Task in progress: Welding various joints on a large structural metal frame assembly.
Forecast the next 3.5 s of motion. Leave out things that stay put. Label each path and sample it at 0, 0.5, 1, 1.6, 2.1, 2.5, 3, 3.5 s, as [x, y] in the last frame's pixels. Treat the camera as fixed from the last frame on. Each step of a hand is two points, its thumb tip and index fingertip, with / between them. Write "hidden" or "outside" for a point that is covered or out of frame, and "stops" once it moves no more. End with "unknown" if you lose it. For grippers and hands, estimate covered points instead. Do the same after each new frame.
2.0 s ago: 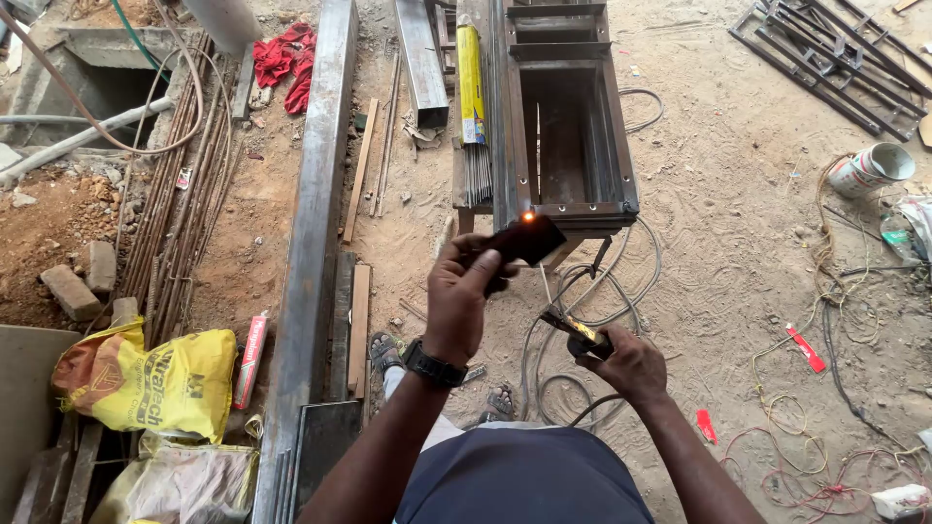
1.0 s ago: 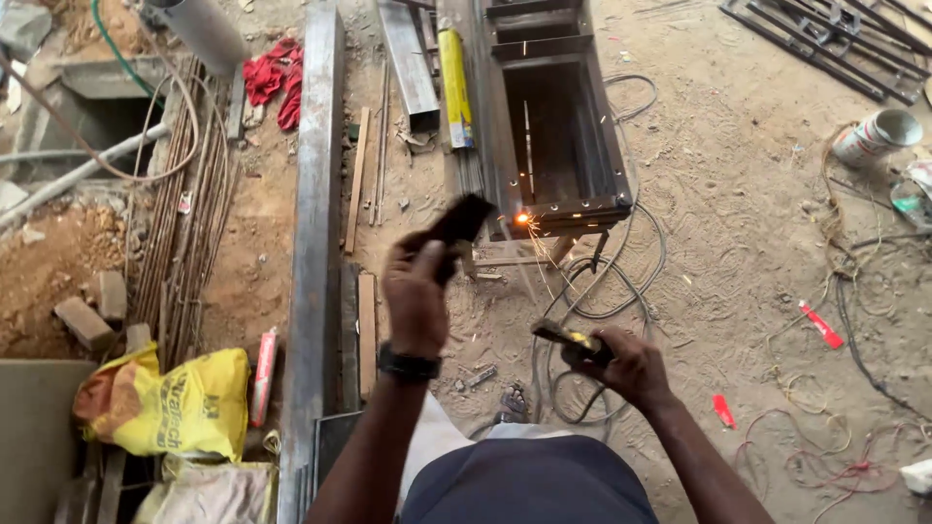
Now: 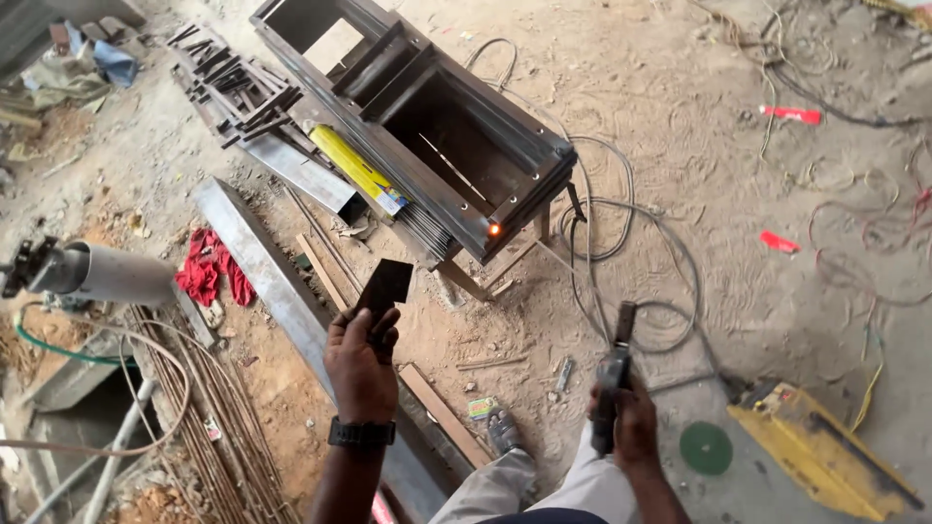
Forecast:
dark welding glass: [383, 288] [397, 277] [472, 296] [513, 321] [499, 316] [431, 277] [504, 316] [515, 320]
welding electrode holder with cable: [616, 367] [542, 389] [533, 389] [531, 391] [526, 392] [526, 389] [531, 389] [540, 392]
left hand: [361, 315]/[358, 308] [377, 304]/[369, 299] [436, 312]/[432, 302] [479, 330]/[480, 316] [466, 326]/[466, 314] [411, 300]/[406, 292] [469, 319]/[470, 307] [483, 323]/[484, 311]
right hand: [618, 386]/[606, 366] [506, 419]/[526, 395] [496, 413]/[517, 395] [492, 414]/[515, 397] [489, 415]/[512, 392] [490, 416]/[510, 394] [494, 413]/[514, 398] [505, 415]/[522, 402]

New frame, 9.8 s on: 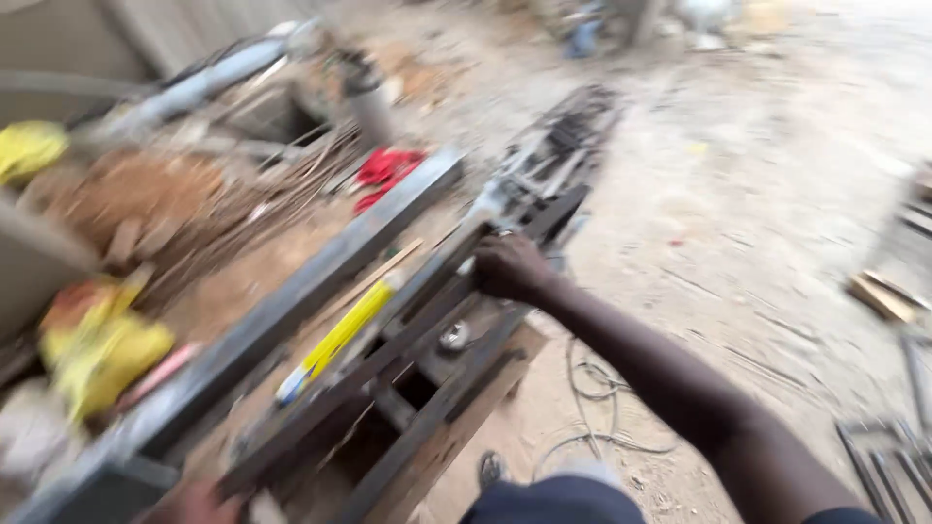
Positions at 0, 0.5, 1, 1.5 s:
rectangular steel frame with crossbars: [400, 371] [590, 457] [628, 512] outside
right hand: [482, 280]/[481, 273] [637, 452]/[647, 449] outside outside

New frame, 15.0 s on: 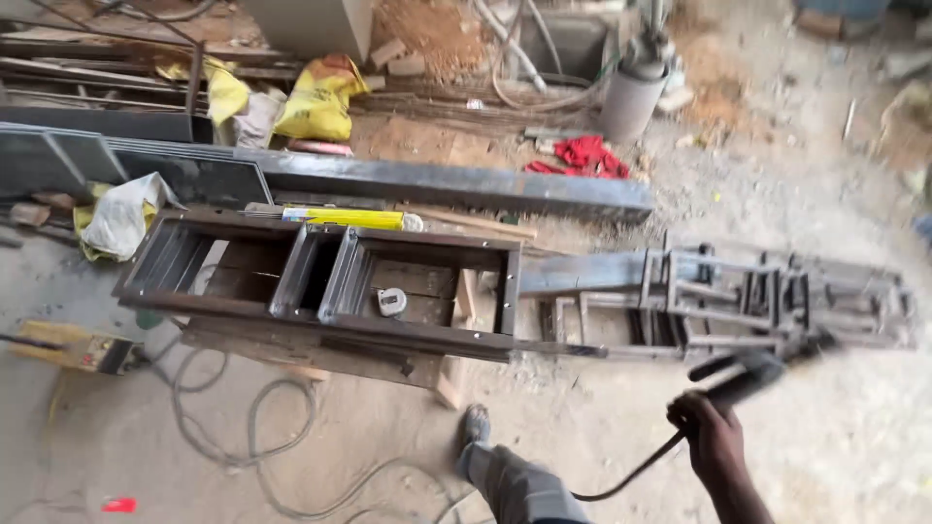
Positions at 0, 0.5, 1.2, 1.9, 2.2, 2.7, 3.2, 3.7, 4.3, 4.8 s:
dark welding glass: hidden hidden [589, 455] [527, 342] [625, 198] [610, 210] [584, 213] [602, 219] stops
welding electrode holder with cable: [757, 373] [740, 301] [724, 234] [615, 233] [608, 234] [609, 231] [601, 242] [600, 246] [602, 238] [604, 236]

